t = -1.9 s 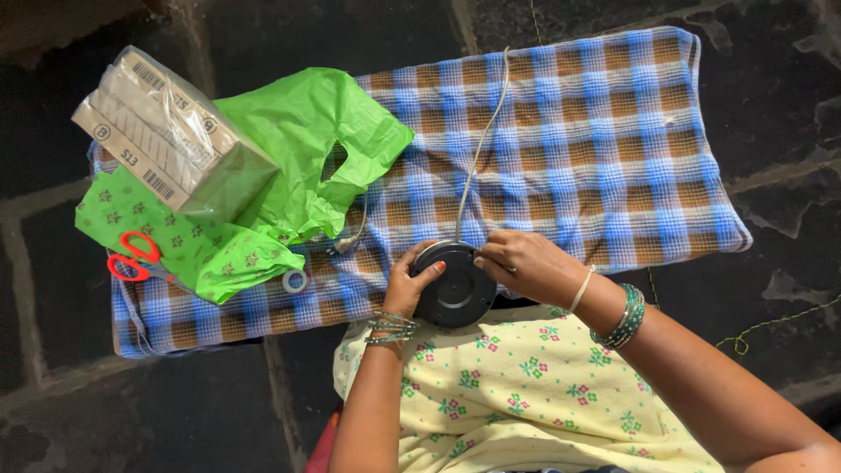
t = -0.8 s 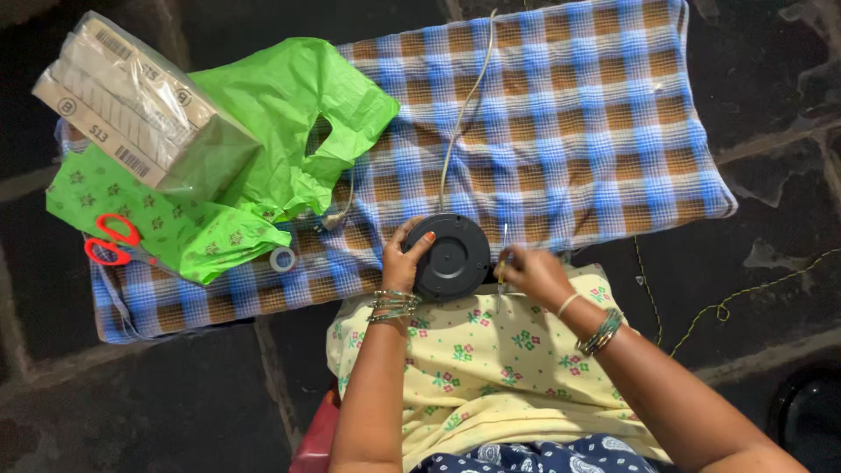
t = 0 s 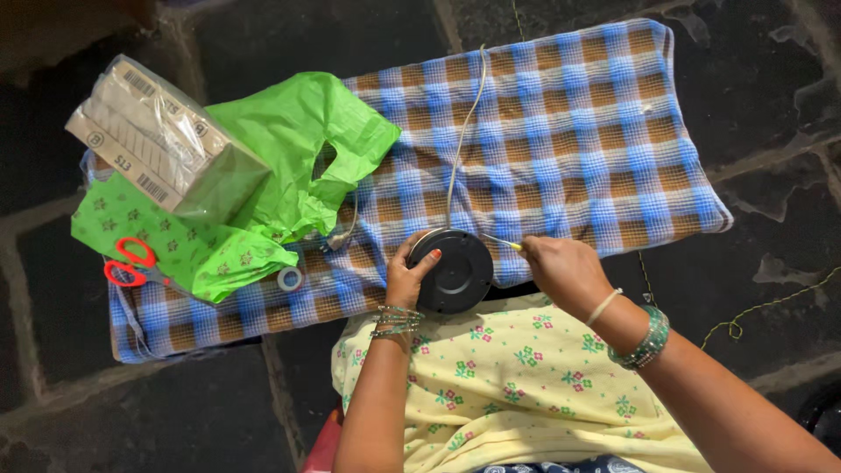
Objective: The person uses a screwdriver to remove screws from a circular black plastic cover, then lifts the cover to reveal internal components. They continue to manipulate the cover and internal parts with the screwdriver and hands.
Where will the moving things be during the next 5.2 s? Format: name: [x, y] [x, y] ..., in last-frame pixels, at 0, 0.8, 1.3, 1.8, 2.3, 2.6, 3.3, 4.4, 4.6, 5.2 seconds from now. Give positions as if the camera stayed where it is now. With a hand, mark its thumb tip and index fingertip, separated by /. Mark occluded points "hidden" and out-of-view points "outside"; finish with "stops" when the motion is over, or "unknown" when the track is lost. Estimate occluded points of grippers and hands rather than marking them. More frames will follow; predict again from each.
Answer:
small yellow screwdriver: [514, 246] [492, 240] hidden hidden hidden hidden hidden [496, 247] [497, 244] [482, 246]
left hand: [438, 254]/[430, 234] [440, 255]/[431, 234] [442, 254]/[431, 233] [448, 255]/[435, 233] [452, 254]/[438, 232] [459, 253]/[441, 231] [462, 254]/[444, 232] [440, 247]/[428, 232] [438, 252]/[431, 238] [436, 242]/[429, 226]
right hand: [520, 252]/[527, 257] [510, 248]/[503, 242] [498, 250]/[498, 252] [503, 242]/[508, 246] [499, 244]/[514, 254] [505, 246]/[514, 258] [513, 243]/[523, 254] [501, 253]/[499, 242] [504, 252]/[504, 246] [488, 246]/[480, 262]

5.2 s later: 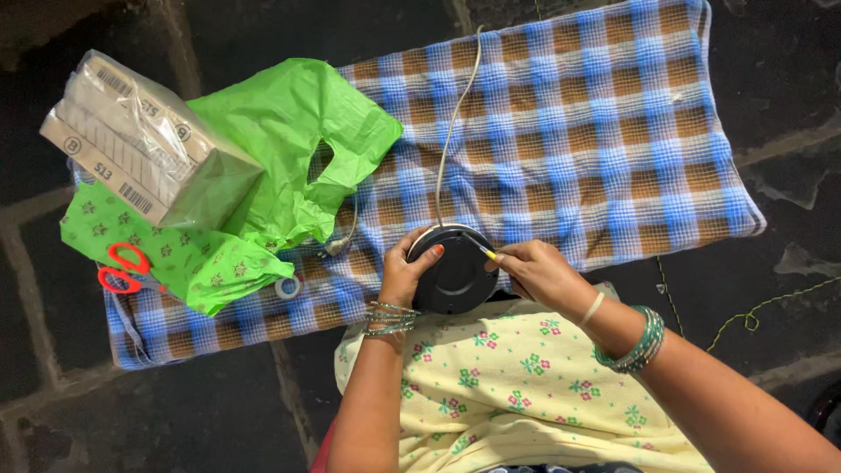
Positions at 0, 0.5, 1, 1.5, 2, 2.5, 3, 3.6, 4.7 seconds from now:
round black and cream extension reel with cord: [452, 268] [456, 268] [456, 268] [453, 270] [462, 269] [466, 270] [470, 272] [472, 272] [453, 269]
left hand: [440, 249]/[433, 230] [446, 249]/[436, 230] [448, 249]/[436, 228] [447, 248]/[436, 230] [461, 246]/[443, 229] [466, 249]/[442, 229] [472, 250]/[446, 228] [475, 252]/[448, 230] [440, 251]/[431, 229]
right hand: [497, 256]/[488, 271] [486, 254]/[495, 261] [486, 252]/[498, 258] [488, 251]/[496, 256] [504, 245]/[509, 252] [509, 249]/[527, 255] [521, 257]/[525, 258] [522, 257]/[524, 255] [493, 261]/[490, 276]

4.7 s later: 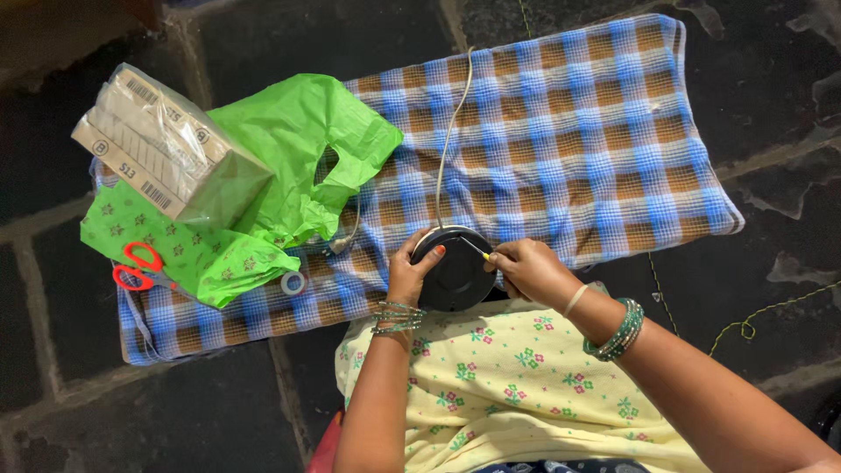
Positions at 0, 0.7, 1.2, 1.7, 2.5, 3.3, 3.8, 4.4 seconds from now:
round black and cream extension reel with cord: [453, 268] [456, 268] [456, 269] [455, 268] [455, 269] [457, 271] [456, 271] [432, 213]
small yellow screwdriver: [485, 255] [481, 251] [483, 247] [480, 246] hidden hidden hidden [542, 233]
left hand: [441, 250]/[432, 231] [447, 251]/[437, 231] [450, 251]/[437, 231] [448, 250]/[433, 230] [450, 251]/[434, 231] [453, 253]/[436, 234] [454, 252]/[437, 234] [447, 225]/[446, 190]
right hand: [491, 257]/[489, 272] [481, 251]/[480, 264] [484, 246]/[485, 262] [483, 245]/[481, 260] [495, 258]/[493, 251] [500, 256]/[502, 256] [504, 257]/[498, 246] [539, 239]/[539, 231]

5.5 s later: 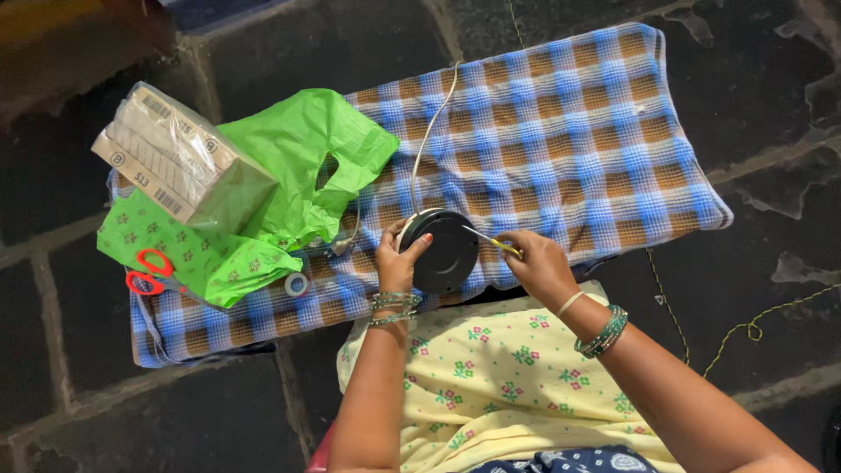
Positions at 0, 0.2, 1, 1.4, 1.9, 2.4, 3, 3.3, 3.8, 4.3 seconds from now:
round black and cream extension reel with cord: [438, 251] [439, 254] [436, 258] [437, 259] [442, 259] [449, 262] [450, 265] [450, 266] [449, 267] [440, 264]
small yellow screwdriver: [503, 247] [487, 238] [456, 229] [450, 230] hidden hidden [477, 245] [467, 237] [478, 250] [491, 246]
left hand: [427, 237]/[408, 220] [426, 241]/[410, 223] [429, 245]/[413, 227] [431, 246]/[412, 228] [440, 246]/[417, 228] [446, 251]/[420, 230] [449, 253]/[424, 232] [452, 254]/[426, 231] [447, 258]/[421, 236] [434, 253]/[415, 227]
right hand: [502, 250]/[499, 236] [498, 245]/[490, 229] [478, 246]/[475, 238] [473, 245]/[471, 238] [482, 244]/[478, 239] [480, 235]/[491, 242] [479, 250]/[479, 260] [489, 251]/[489, 245] [479, 254]/[469, 258] [503, 252]/[490, 241]

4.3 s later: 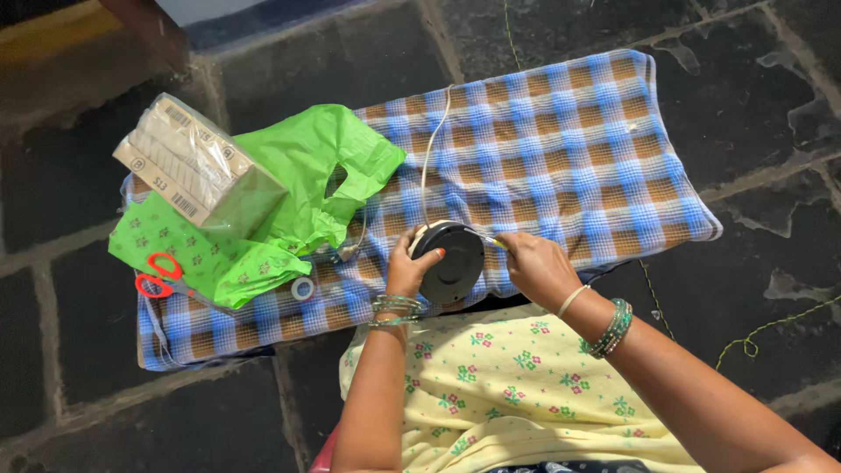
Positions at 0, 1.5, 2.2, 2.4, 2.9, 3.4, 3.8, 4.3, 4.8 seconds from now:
small yellow screwdriver: [497, 243] [454, 243] [468, 237] [496, 216] [466, 235] [462, 238] [461, 241] [454, 237] [451, 237]
right hand: [509, 249]/[496, 239] [456, 244]/[461, 253] [477, 239]/[482, 231] [487, 224]/[486, 219] [459, 237]/[461, 231] [452, 240]/[453, 232] [448, 243]/[447, 238] [444, 239]/[441, 234] [439, 241]/[450, 235]

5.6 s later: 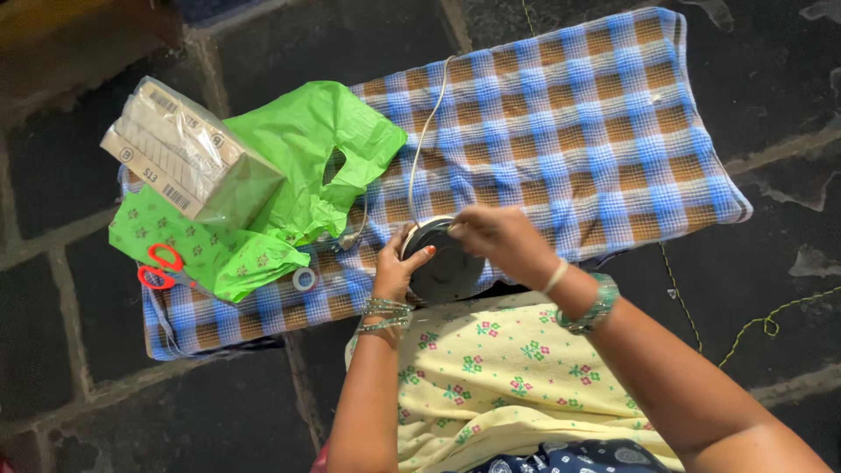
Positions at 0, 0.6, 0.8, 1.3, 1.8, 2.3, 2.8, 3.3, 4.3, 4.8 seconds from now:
round black and cream extension reel with cord: [443, 260] [412, 213] [412, 210] [403, 226] [417, 244] [443, 253] [441, 251] [436, 270] stops
small yellow screwdriver: [510, 226] [551, 219] [544, 216] [487, 234] [533, 247] [598, 234] [559, 269] [541, 311] [585, 388] [546, 304]
left hand: [433, 248]/[418, 221] [438, 227]/[449, 198] [436, 224]/[447, 192] [403, 223]/[372, 196] [398, 239]/[383, 221] [420, 243]/[412, 231] [417, 240]/[402, 226] [502, 324]/[515, 329] [407, 330]/[428, 339] [419, 297]/[412, 285]
right hand: [456, 234]/[454, 231] [542, 214]/[533, 216] [536, 213]/[525, 211] [485, 237]/[494, 239] [486, 243]/[489, 248] [533, 208]/[538, 196] [575, 194]/[553, 195] [594, 234]/[563, 230] [571, 389]/[551, 371] [550, 309]/[529, 296]

